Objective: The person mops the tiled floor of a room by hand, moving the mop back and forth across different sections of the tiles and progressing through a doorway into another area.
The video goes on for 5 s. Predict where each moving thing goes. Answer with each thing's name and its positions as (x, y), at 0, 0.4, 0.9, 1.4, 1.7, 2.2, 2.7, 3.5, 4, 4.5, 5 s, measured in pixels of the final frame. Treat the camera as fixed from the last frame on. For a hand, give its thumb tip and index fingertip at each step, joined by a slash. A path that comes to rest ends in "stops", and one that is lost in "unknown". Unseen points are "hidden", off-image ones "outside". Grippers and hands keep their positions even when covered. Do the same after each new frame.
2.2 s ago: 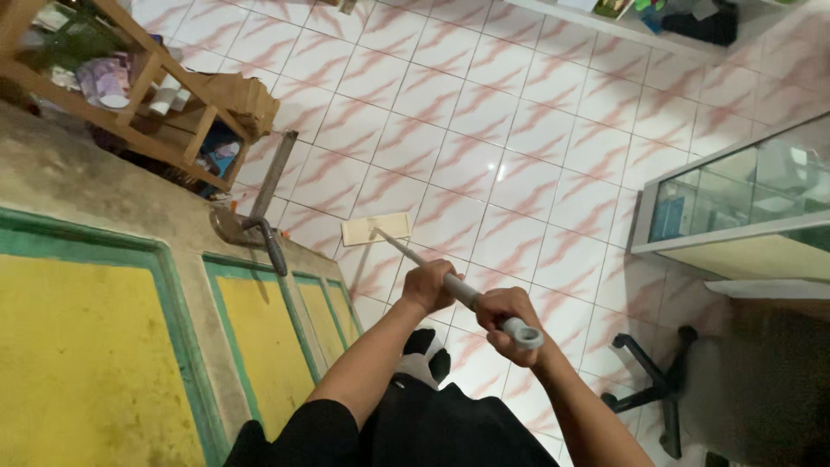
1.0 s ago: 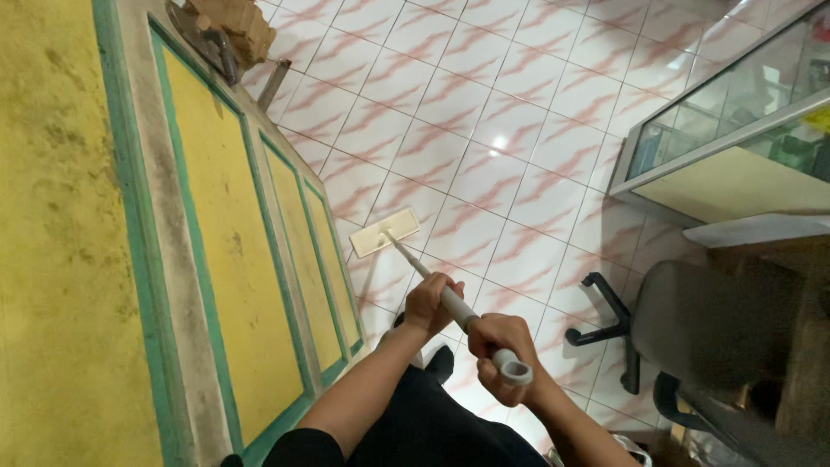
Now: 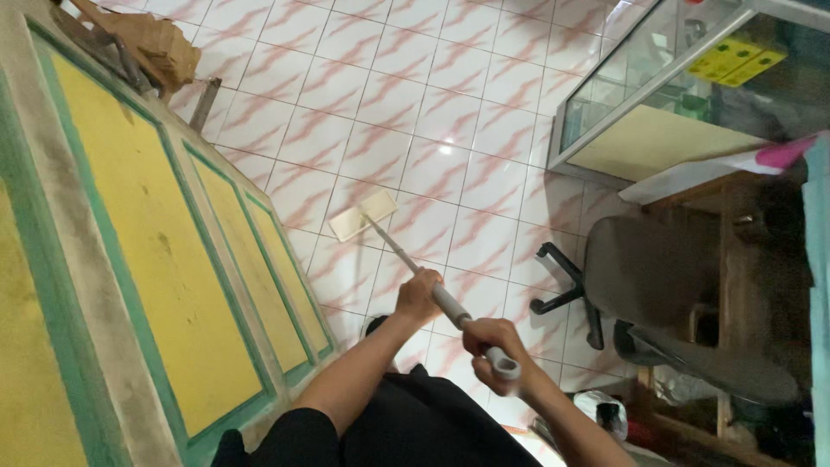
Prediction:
flat mop with grey handle: (405, 258) (441, 253) (356, 239) (291, 295) (296, 283) (326, 219) (393, 127) (393, 170) (315, 219) (318, 241) (381, 190)
left hand: (445, 296)/(440, 285) (481, 286)/(476, 278) (371, 268)/(370, 240) (260, 363)/(279, 366) (266, 403)/(238, 417) (293, 292)/(266, 298) (382, 166)/(366, 178) (407, 228)/(397, 241) (307, 281)/(284, 309) (257, 317)/(229, 352) (356, 246)/(336, 269)
right hand: (478, 361)/(477, 347) (511, 337)/(518, 333) (369, 301)/(372, 300) (268, 362)/(268, 339) (312, 330)/(305, 316) (342, 266)/(336, 253) (396, 166)/(394, 160) (402, 213)/(401, 206) (326, 271)/(328, 260) (314, 296)/(317, 286) (377, 235)/(377, 225)

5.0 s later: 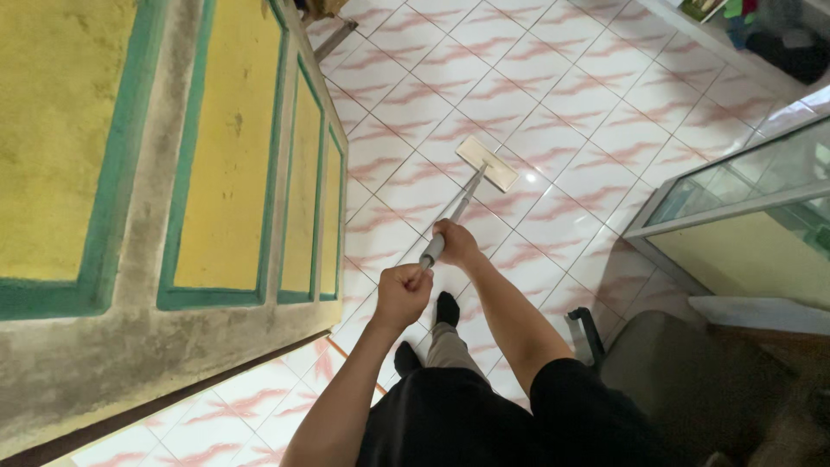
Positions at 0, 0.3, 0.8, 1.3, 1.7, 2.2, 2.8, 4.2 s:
flat mop with grey handle: (456, 214) (422, 256) (420, 268) (511, 206) (566, 167) (571, 169) (587, 201) (637, 134)
left hand: (431, 275)/(408, 295) (366, 331)/(338, 358) (383, 322)/(348, 352) (502, 252)/(475, 271) (559, 209)/(541, 226) (587, 215)/(569, 232) (608, 240)/(584, 262) (639, 178)/(625, 192)
right hand: (433, 251)/(436, 241) (386, 299)/(393, 285) (387, 305)/(395, 293) (472, 240)/(477, 233) (528, 205)/(531, 197) (527, 215)/(535, 204) (535, 242)/(540, 233) (595, 186)/(599, 176)

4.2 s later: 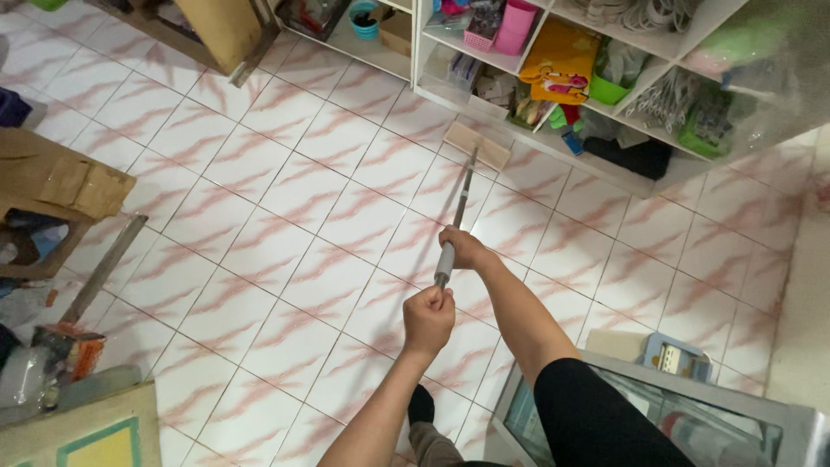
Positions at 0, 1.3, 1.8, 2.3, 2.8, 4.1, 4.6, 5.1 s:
flat mop with grey handle: (459, 214) (482, 232) (493, 231) (508, 259) (540, 196) (448, 285) (459, 240) (486, 189)
left hand: (450, 291)/(436, 314) (483, 316)/(457, 338) (485, 303)/(469, 323) (539, 379)/(507, 385) (554, 275)/(540, 283) (454, 402)/(422, 414) (451, 343)/(423, 355) (487, 272)/(479, 282)
right hand: (445, 258)/(446, 248) (458, 280)/(463, 272) (468, 274)/(468, 261) (478, 300)/(484, 291) (506, 242)/(512, 226) (435, 333)/(431, 320) (436, 289)/(439, 281) (463, 238)/(470, 230)

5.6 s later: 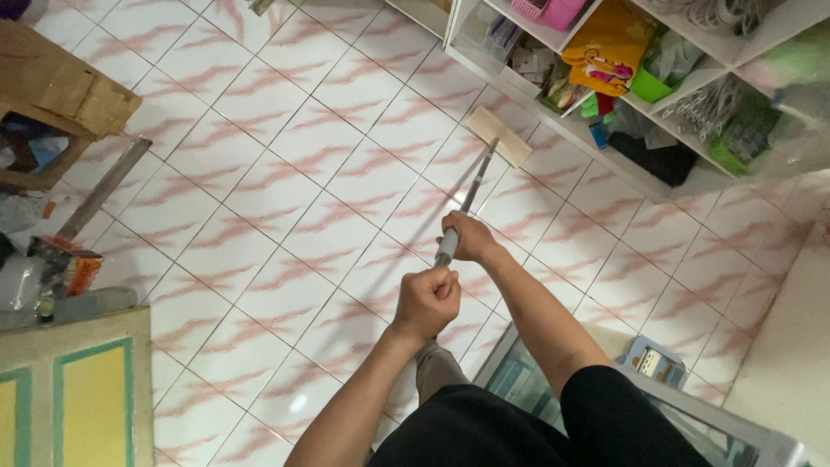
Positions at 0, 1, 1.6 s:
flat mop with grey handle: (469, 198) (368, 270) (391, 290)
left hand: (457, 276)/(438, 292) (333, 352)/(316, 375) (370, 387)/(335, 417)
right hand: (438, 242)/(450, 234) (352, 304)/(357, 294) (370, 332)/(379, 319)

